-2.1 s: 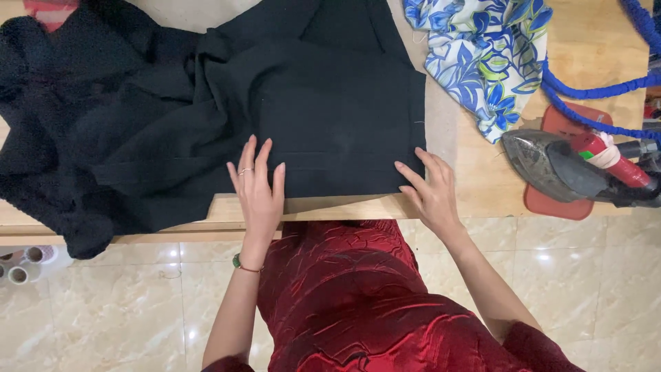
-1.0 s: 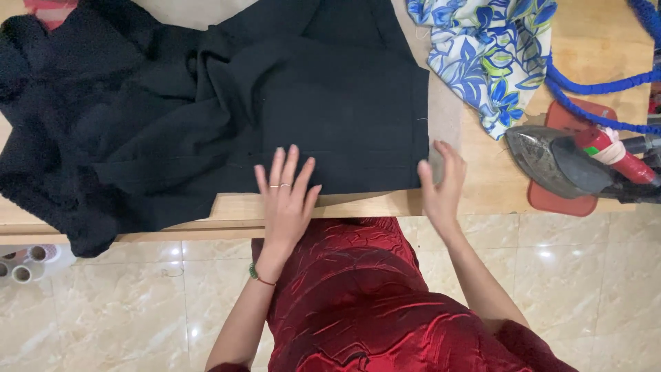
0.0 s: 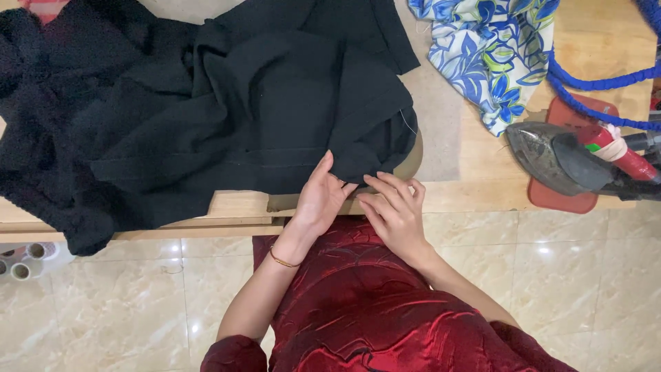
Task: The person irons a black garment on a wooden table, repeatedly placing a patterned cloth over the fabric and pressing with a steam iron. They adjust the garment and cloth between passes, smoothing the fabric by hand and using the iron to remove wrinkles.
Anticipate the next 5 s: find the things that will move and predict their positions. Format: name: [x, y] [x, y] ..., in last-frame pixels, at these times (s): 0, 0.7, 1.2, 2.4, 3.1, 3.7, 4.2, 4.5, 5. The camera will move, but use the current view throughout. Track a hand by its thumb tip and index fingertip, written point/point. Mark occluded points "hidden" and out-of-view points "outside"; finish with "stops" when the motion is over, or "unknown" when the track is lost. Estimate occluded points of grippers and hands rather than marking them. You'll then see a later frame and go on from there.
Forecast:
left hand: [332, 155]/[342, 142] [328, 153]/[347, 137] [323, 153]/[351, 139] [380, 204]/[378, 167] [196, 142]/[195, 141] [65, 215]/[65, 210] [200, 154]/[169, 157] [157, 183]/[158, 185] [159, 204]/[152, 203]
right hand: [361, 200]/[359, 197] [366, 188]/[365, 166] [365, 192]/[365, 169] [410, 177]/[421, 178] [439, 150]/[449, 127] [486, 157]/[487, 143] [449, 136]/[450, 124] [457, 155]/[463, 141] [430, 176]/[432, 173]

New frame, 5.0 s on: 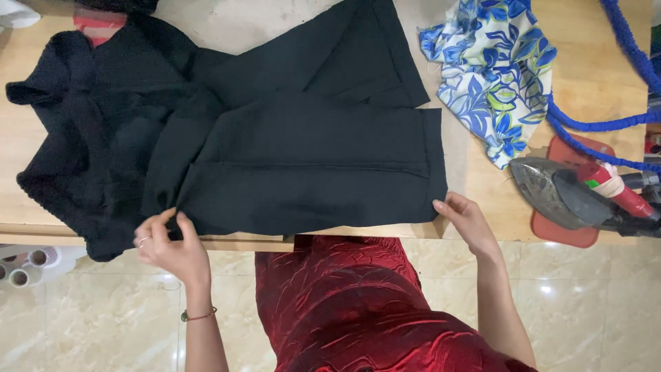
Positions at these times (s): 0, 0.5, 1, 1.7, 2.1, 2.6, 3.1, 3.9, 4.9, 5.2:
blue and white floral cloth: [494, 74] [494, 74] [494, 74] [494, 74] [494, 74] [484, 73] [452, 99] [353, 166] [349, 162] [349, 162]
steam iron with red handle: [580, 196] [580, 196] [580, 196] [580, 196] [580, 196] [580, 196] [580, 196] [580, 196] [574, 198] [487, 196]
left hand: [179, 216]/[173, 214] [377, 195]/[369, 166] [355, 196]/[344, 169] [273, 177]/[243, 153] [353, 205]/[340, 173] [410, 155]/[402, 117] [330, 53]/[351, 36] [401, 213]/[385, 170] [404, 210]/[392, 171] [363, 207]/[341, 174]
right hand: [437, 203]/[438, 201] [394, 189]/[403, 168] [403, 194]/[410, 169] [435, 178]/[444, 154] [533, 89]/[562, 78] [493, 86]/[492, 75] [496, 104]/[510, 89] [397, 193]/[402, 161] [568, 199]/[584, 169] [490, 189]/[503, 171]

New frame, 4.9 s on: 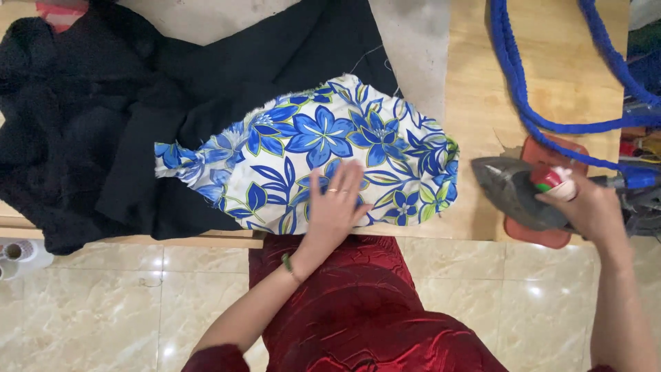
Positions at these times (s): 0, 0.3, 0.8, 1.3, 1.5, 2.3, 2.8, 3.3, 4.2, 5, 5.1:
steam iron with red handle: [545, 196] [455, 192] [315, 175] [347, 176] [395, 176] [373, 175] [427, 183] [258, 171] [390, 170] [522, 191] [553, 190]
left hand: [375, 205]/[363, 165] [332, 201]/[310, 167] [233, 189]/[223, 164] [198, 185]/[191, 169] [197, 184]/[191, 169] [225, 180]/[192, 168] [206, 184]/[192, 169] [164, 200]/[185, 173] [203, 184]/[191, 171] [230, 184]/[229, 187] [250, 176]/[252, 179]
right hand: [540, 197]/[557, 168] [461, 185]/[475, 167] [291, 190]/[322, 164] [329, 192]/[358, 164] [388, 187]/[414, 160] [365, 193]/[390, 168] [428, 193]/[449, 171] [227, 187]/[255, 156] [394, 185]/[415, 154] [534, 176]/[536, 169] [567, 172]/[567, 171]

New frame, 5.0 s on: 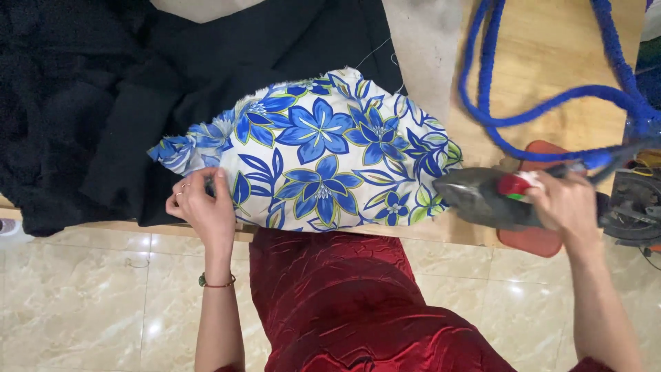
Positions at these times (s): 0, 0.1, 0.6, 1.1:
blue and white floral cloth: [318, 153] [321, 152] [399, 164] hidden
steam iron with red handle: [516, 198] [547, 200] stops
left hand: [219, 172]/[218, 175] [240, 166]/[241, 169] [455, 263]/[458, 256] [324, 195]/[310, 159]
right hand: [529, 184]/[532, 177] [562, 182]/[562, 181] [430, 221]/[417, 202] unknown

